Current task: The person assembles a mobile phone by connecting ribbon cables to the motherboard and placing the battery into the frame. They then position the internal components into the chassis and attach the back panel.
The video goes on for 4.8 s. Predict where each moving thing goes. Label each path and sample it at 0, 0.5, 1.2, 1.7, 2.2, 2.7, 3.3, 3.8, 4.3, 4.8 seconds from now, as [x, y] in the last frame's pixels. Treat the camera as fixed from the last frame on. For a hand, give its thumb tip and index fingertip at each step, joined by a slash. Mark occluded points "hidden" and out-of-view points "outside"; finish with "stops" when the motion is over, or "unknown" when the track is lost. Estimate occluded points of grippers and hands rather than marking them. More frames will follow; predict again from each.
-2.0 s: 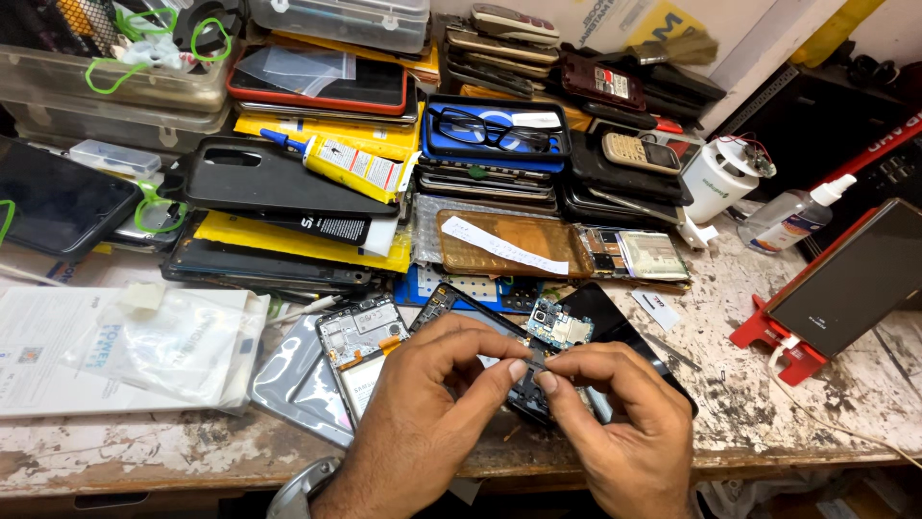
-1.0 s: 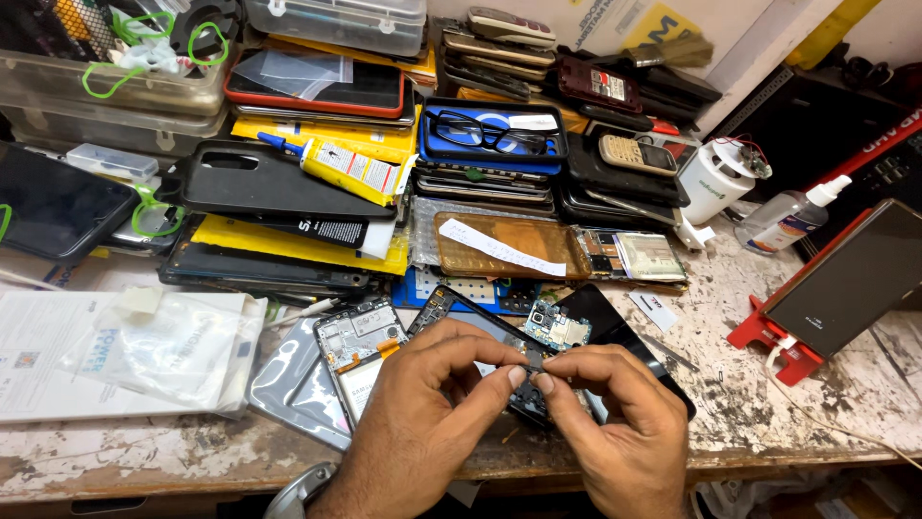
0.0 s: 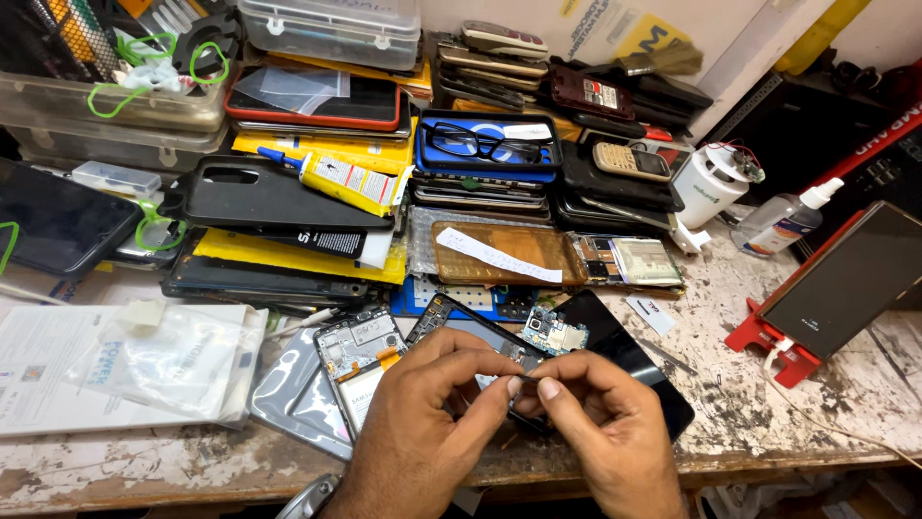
small black side-button piece: [527, 376] [530, 378] [528, 386] [525, 385] [530, 385] [528, 385] [531, 389] [528, 398] [525, 406] [523, 414]
left hand: [503, 386]/[510, 374] [508, 392]/[513, 378] [518, 398]/[510, 388] [508, 394]/[510, 385] [514, 401]/[514, 384] [513, 401]/[515, 384] [512, 401]/[516, 381] [520, 347]/[522, 324] [495, 392]/[499, 372] [507, 429]/[509, 410]
right hand: [549, 386]/[534, 380] [550, 391]/[539, 381] [542, 397]/[536, 390] [543, 397]/[539, 390] [546, 394]/[539, 386] [542, 402]/[541, 385] [550, 400]/[544, 385] [540, 355]/[540, 343] [517, 417]/[515, 408] [540, 425]/[537, 410]

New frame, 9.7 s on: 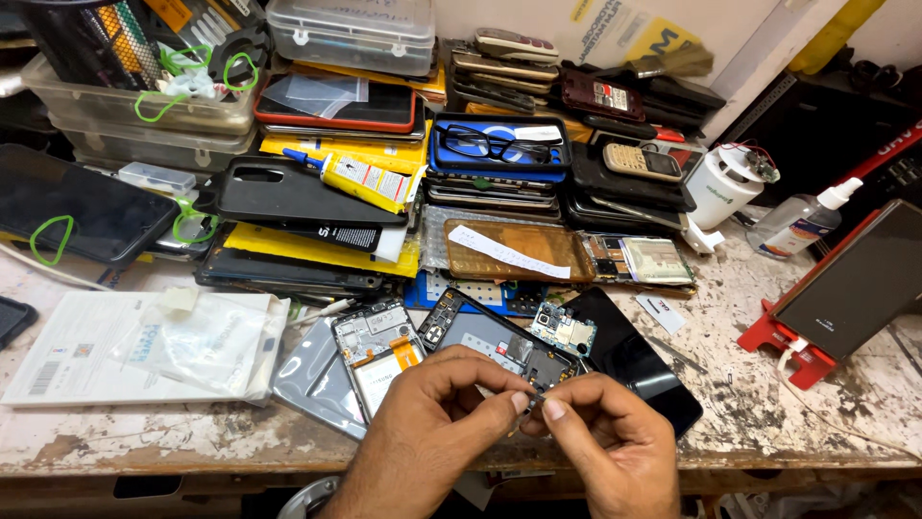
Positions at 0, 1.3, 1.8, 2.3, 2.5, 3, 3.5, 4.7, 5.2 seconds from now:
small black side-button piece: [537, 396] [500, 421] [561, 399] [620, 390] [629, 395] [647, 382] [592, 401] [519, 415] [530, 443]
left hand: [519, 403]/[522, 402] [487, 414]/[478, 407] [475, 418]/[475, 406] [459, 393]/[474, 381] [436, 385]/[451, 374] [471, 400]/[475, 392] [470, 384]/[474, 377] [474, 397]/[477, 381] [511, 438]/[519, 423]
right hand: [555, 406]/[546, 406] [513, 434]/[516, 418] [578, 418]/[573, 395] [634, 407]/[629, 389] [640, 411]/[638, 388] [653, 397]/[660, 377] [604, 413]/[607, 396] [533, 432]/[537, 405] [547, 455]/[547, 439]

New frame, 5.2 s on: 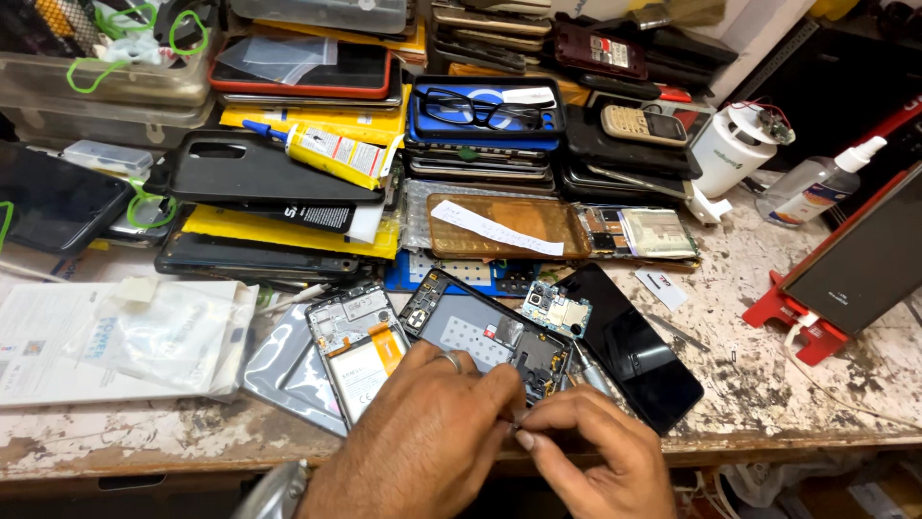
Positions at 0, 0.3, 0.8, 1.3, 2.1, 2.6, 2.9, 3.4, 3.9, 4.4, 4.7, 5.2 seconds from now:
small black side-button piece: [516, 427] [571, 410] [579, 413] [588, 403] [541, 397] [518, 387] hidden hidden hidden hidden hidden hidden
black phone midframe: [487, 337] [495, 339] [494, 336] [492, 334] [511, 338] [518, 335] [522, 327] [516, 316] [481, 366] [475, 372] [493, 375] [501, 387]
left hand: [495, 423]/[503, 407] [443, 373]/[457, 365] [449, 373]/[464, 359] [449, 366]/[471, 346] [484, 418]/[498, 373] [481, 416]/[494, 372] [483, 409]/[495, 369] [515, 405]/[513, 341] [465, 336]/[531, 420] [475, 423]/[483, 334] [522, 455]/[477, 333] [546, 477]/[473, 329]
right hand: [535, 437]/[535, 421] [584, 422]/[587, 405] [595, 426]/[600, 407] [606, 406]/[603, 395] [557, 409]/[558, 389] [531, 402]/[531, 380] [530, 405]/[528, 377] [557, 377]/[564, 370] [528, 365]/[541, 368] [507, 375]/[497, 342] [501, 370]/[502, 350] [498, 369]/[506, 335]

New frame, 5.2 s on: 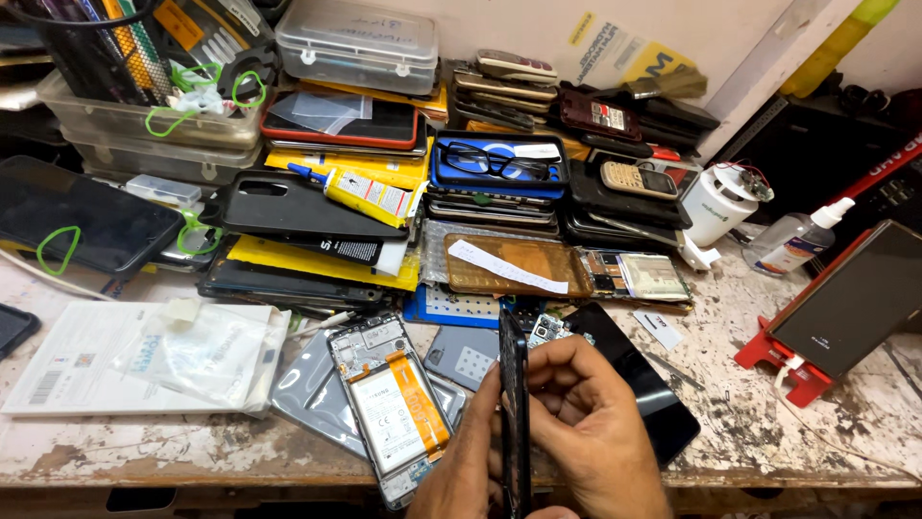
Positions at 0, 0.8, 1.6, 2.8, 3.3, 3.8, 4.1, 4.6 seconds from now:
small black side-button piece: hidden hidden hidden [509, 411] [524, 408] [531, 421] [524, 413] [523, 415]
black phone midframe: [514, 418] [498, 426] [512, 429] [445, 412] [470, 428] [485, 434] [498, 439] [508, 444]
left hand: [560, 504]/[488, 362] [537, 498]/[492, 376] [557, 507]/[493, 377] [414, 450]/[455, 400] [438, 468]/[478, 407] [483, 488]/[499, 411] [509, 504]/[505, 413] [526, 502]/[510, 410]
right hand: [514, 398]/[521, 366] [509, 403]/[514, 379] [511, 407]/[521, 368] [522, 420]/[526, 412] [538, 423]/[528, 390] [546, 418]/[540, 408] [540, 419]/[536, 407] [534, 422]/[535, 415]

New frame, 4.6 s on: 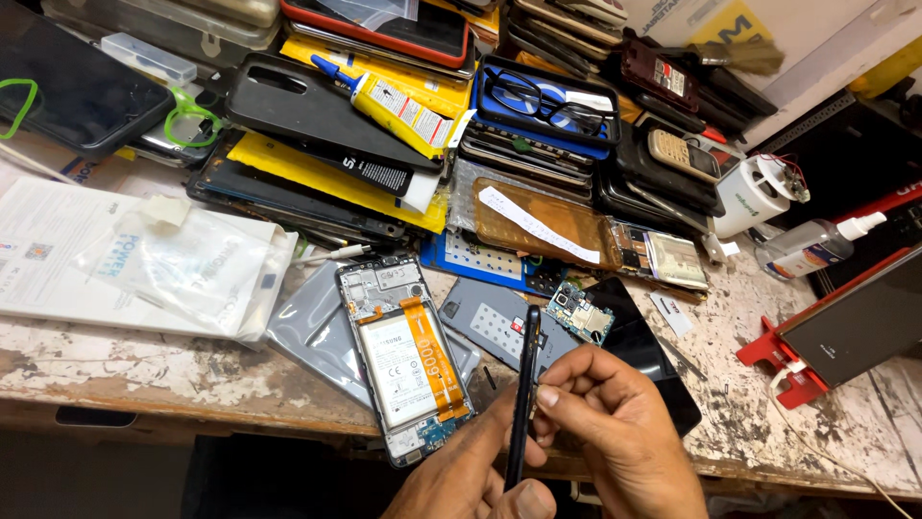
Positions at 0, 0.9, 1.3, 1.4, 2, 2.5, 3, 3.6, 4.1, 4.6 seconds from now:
black phone midframe: [520, 414] [521, 419] [522, 422] [524, 424] [527, 427] [525, 426] [524, 428] [526, 429] [511, 425] [500, 420]
left hand: [543, 482]/[519, 376] [546, 481]/[512, 382] [550, 488]/[511, 381] [553, 491]/[513, 380] [554, 497]/[515, 383] [557, 498]/[511, 382] [544, 501]/[519, 384] [535, 494]/[524, 388] [519, 482]/[505, 387] [489, 456]/[507, 395]
right hand: [548, 394]/[548, 386] [540, 396]/[537, 392] [540, 397]/[537, 396] [539, 398]/[537, 396] [544, 401]/[540, 396] [538, 402]/[542, 387] [542, 408]/[553, 392] [549, 403]/[556, 388] [535, 435]/[531, 406] [546, 431]/[553, 409]

